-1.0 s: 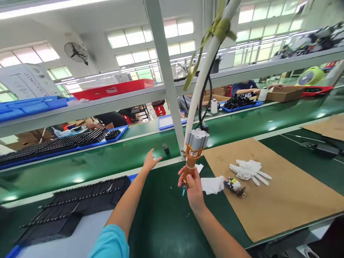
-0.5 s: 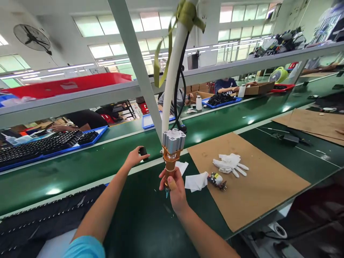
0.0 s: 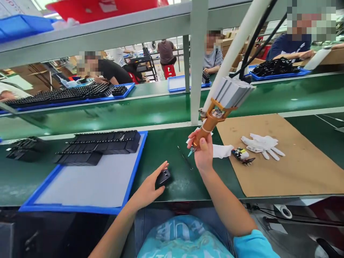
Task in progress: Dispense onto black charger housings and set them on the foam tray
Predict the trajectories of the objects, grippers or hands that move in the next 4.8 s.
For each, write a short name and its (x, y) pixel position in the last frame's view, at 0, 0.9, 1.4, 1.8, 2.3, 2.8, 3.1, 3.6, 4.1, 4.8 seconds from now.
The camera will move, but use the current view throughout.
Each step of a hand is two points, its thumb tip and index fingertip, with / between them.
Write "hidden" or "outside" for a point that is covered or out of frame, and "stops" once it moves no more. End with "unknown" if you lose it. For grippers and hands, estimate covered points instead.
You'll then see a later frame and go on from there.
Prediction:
gold and silver glue dispenser: (213, 118) (211, 118) (208, 121) (208, 123) (209, 127) (208, 130) (208, 130) (204, 130) (204, 131) (207, 125)
left hand: (167, 186)/(168, 163) (174, 181)/(173, 166) (170, 182)/(174, 172) (166, 178)/(167, 167) (170, 186)/(168, 175) (169, 184)/(165, 176) (170, 184)/(165, 176) (174, 181)/(169, 171) (176, 181)/(170, 171) (168, 180)/(167, 167)
right hand: (201, 138)/(197, 133) (198, 136)/(193, 132) (192, 143)/(187, 137) (192, 145)/(186, 140) (192, 151)/(189, 141) (195, 154)/(182, 144) (196, 154)/(183, 144) (190, 156)/(180, 143) (189, 158)/(176, 152) (200, 147)/(188, 135)

